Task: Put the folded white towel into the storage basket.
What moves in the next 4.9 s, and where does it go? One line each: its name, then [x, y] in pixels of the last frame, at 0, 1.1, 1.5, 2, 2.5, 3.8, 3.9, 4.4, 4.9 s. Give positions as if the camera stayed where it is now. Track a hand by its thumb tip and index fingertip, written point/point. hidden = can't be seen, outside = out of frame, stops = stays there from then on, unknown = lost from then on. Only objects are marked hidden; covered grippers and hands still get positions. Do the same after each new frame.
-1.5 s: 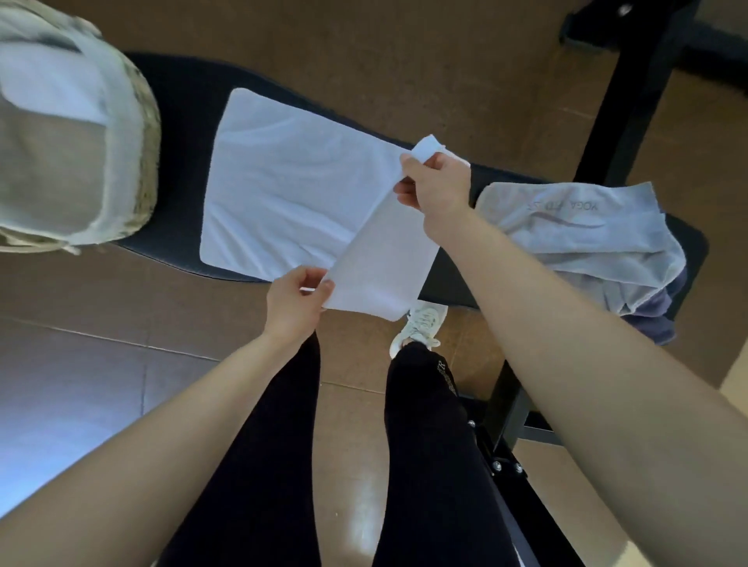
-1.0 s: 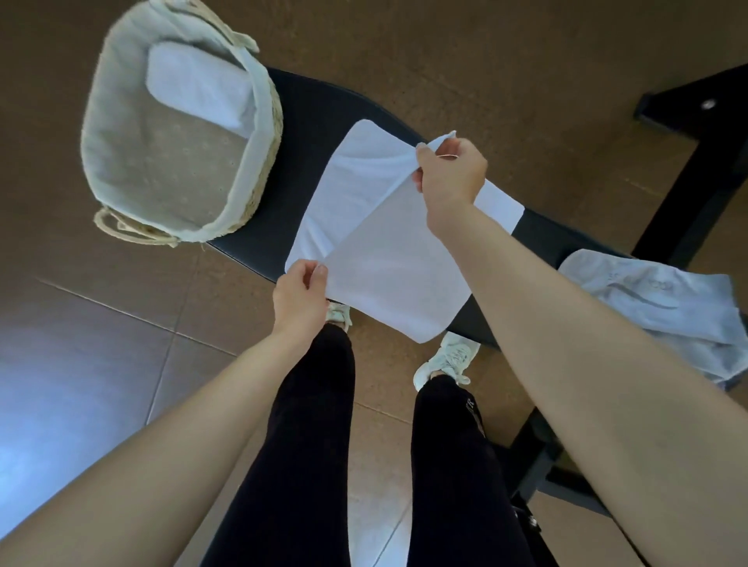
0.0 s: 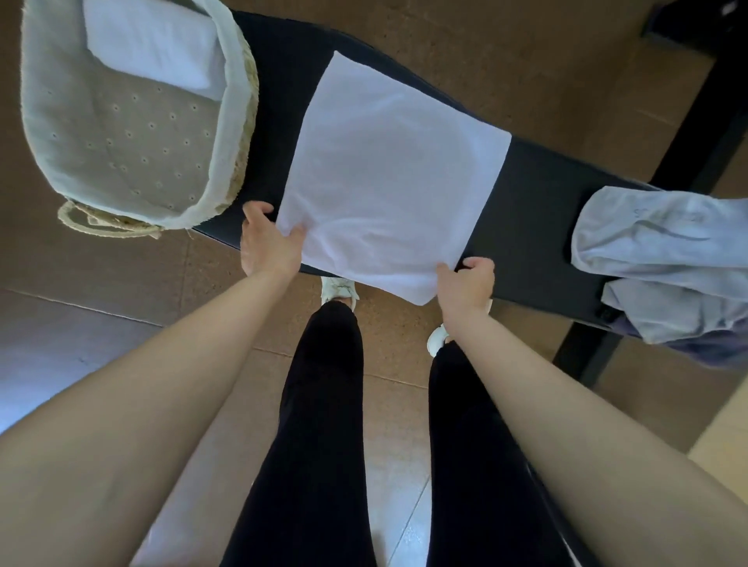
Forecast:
white towel: [392, 178] [416, 228] [423, 201] [425, 190] [420, 188] [380, 196] [376, 195] [388, 202] [397, 222]
left hand: [302, 224]/[269, 210] [301, 291]/[319, 275] [329, 176]/[329, 182] [357, 151]/[353, 137] [410, 228]/[420, 154] [304, 206]/[308, 192] [335, 203]/[341, 187] [392, 238]/[372, 170] [377, 217]/[387, 149]
right hand: [439, 265]/[461, 264] [501, 303]/[490, 286] [506, 202]/[503, 221] [509, 169]/[516, 179] [483, 201]/[493, 198] [355, 233]/[353, 193] [376, 237]/[376, 195] [413, 235]/[423, 208] [425, 230]/[431, 190]

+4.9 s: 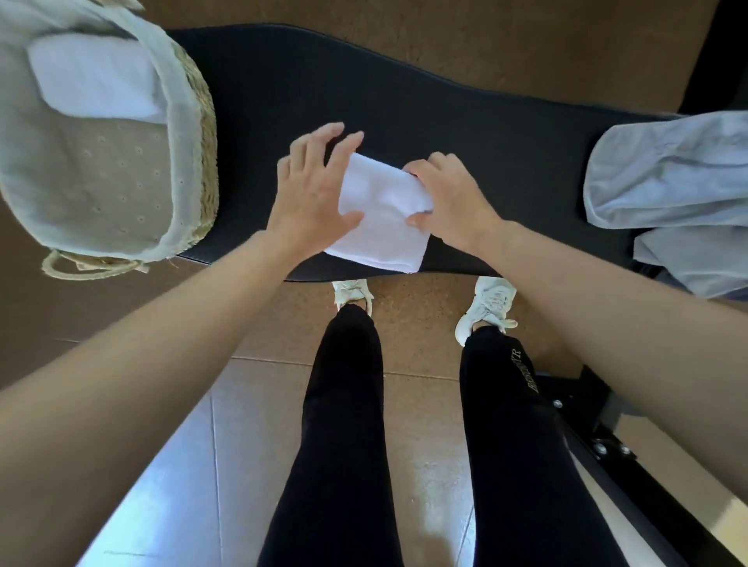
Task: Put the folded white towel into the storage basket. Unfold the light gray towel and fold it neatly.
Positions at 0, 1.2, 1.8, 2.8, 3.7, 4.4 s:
white towel: [379, 214] [397, 235] [229, 204] [107, 146] [107, 144] [99, 143]
left hand: [355, 212]/[350, 138] [380, 256]/[367, 215] [172, 192]/[142, 178] [60, 134]/[68, 133] [173, 160]/[91, 120] [112, 184]/[80, 140]
right hand: [411, 217]/[409, 173] [420, 252]/[425, 201] [257, 227]/[273, 186] [148, 161]/[147, 116] [145, 156]/[92, 94] [123, 165]/[116, 112]

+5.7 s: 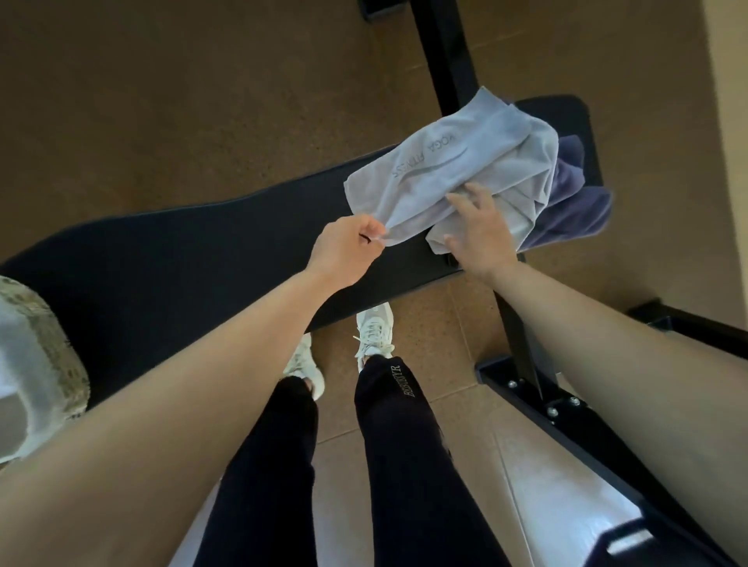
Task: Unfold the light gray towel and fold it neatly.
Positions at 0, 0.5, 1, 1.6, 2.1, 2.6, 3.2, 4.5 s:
light gray towel: [456, 170] [463, 166] [476, 174] [347, 208] [219, 220] [96, 105] [246, 260] [260, 267]
left hand: [378, 239]/[382, 230] [438, 227]/[426, 206] [437, 165]/[427, 185] [296, 184]/[289, 185] [69, 216]/[79, 212] outside [195, 386]/[195, 367] [321, 324]/[296, 253]
right hand: [447, 240]/[451, 200] [466, 204]/[466, 201] [457, 193]/[505, 130] [394, 240]/[384, 231] [393, 187]/[370, 191] [349, 130]/[332, 123] [360, 320]/[366, 294] [411, 258]/[420, 256]

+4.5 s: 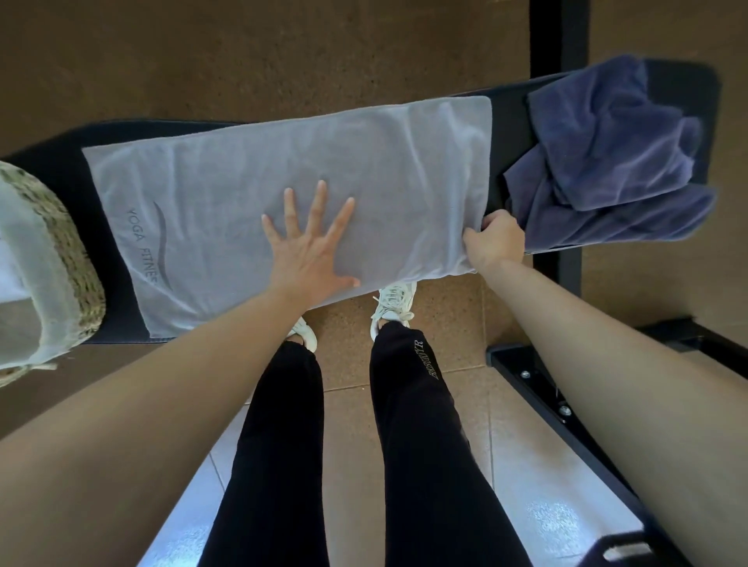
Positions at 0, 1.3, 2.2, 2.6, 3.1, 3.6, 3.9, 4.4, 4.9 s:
light gray towel: [304, 208] [283, 200] [189, 228] [183, 225] [201, 223] [234, 217] [243, 218] stops
left hand: [359, 283]/[346, 200] [420, 172]/[423, 164] [96, 219]/[90, 158] [75, 237]/[81, 203] [213, 319]/[165, 245] [293, 234]/[289, 187] [322, 219]/[307, 159] [321, 220]/[308, 159] [320, 230]/[300, 167]
right hand: [470, 228]/[479, 229] [432, 287]/[427, 269] [176, 352]/[167, 349] [152, 349]/[157, 323] [301, 260]/[310, 261] [362, 256]/[356, 215] [368, 270]/[366, 265] [377, 273]/[380, 267] [370, 253]/[386, 244]

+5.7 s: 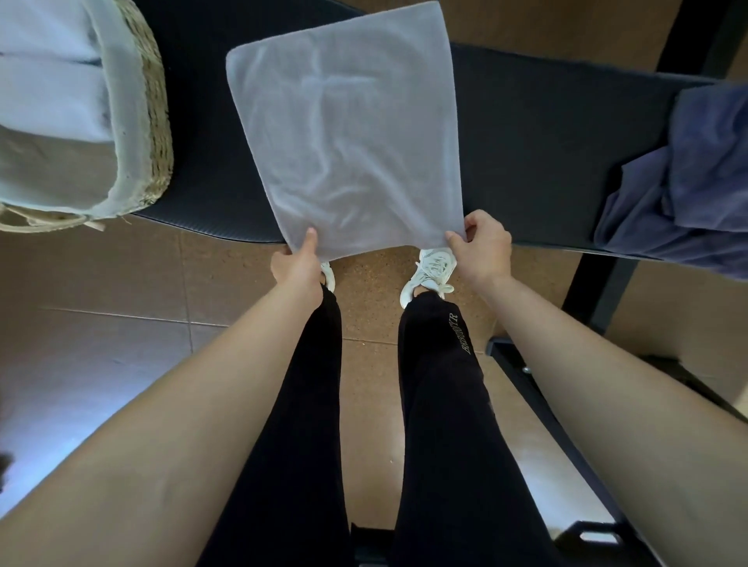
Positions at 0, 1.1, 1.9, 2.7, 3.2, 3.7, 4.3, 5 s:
light gray towel: [353, 134] [354, 150] [354, 150] [354, 123] [351, 122] [347, 113] [311, 126] [313, 139]
left hand: [310, 224]/[298, 245] [278, 236]/[268, 216] [263, 191]/[267, 196] [268, 102]/[271, 78] [353, 172]/[345, 86] [362, 168]/[344, 78] [277, 166]/[253, 112] [300, 143]/[299, 120]
right hand: [453, 232]/[460, 231] [441, 172]/[439, 175] [447, 146]/[447, 147] [430, 90]/[458, 71] [440, 117]/[452, 122] [390, 102]/[398, 93] [266, 149]/[269, 101] [337, 165]/[358, 150]

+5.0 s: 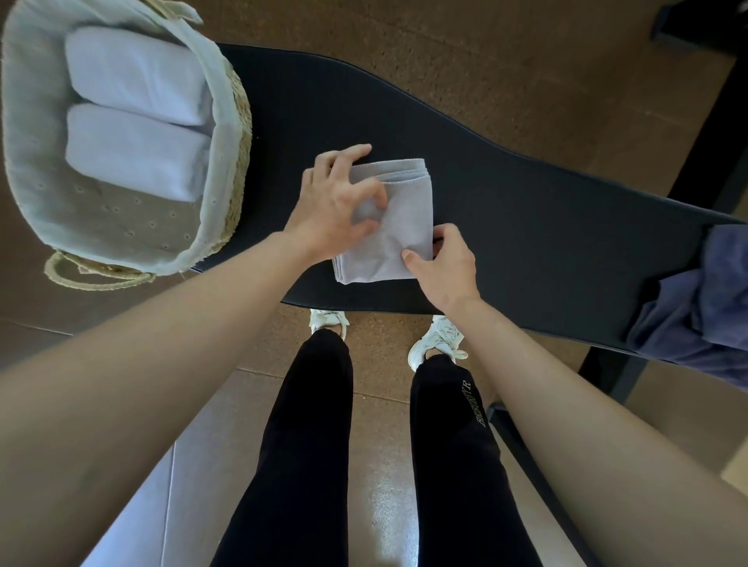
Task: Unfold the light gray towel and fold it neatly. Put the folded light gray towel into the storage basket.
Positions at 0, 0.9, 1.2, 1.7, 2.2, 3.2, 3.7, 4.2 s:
light gray towel: [386, 222] [376, 221] [366, 231] [370, 252] [173, 235] [139, 220] stops
left hand: [373, 224]/[377, 204] [361, 244]/[352, 188] [339, 187]/[329, 170] [362, 260]/[346, 224] [140, 227]/[114, 170] [116, 226]/[98, 163] [88, 217]/[106, 129] [122, 222]/[104, 163]
right hand: [406, 249]/[425, 236] [431, 260]/[408, 227] [413, 284]/[382, 248] [387, 277]/[397, 237] [228, 267]/[205, 208] [188, 228]/[158, 186] [208, 225]/[148, 163] [178, 240]/[164, 192]

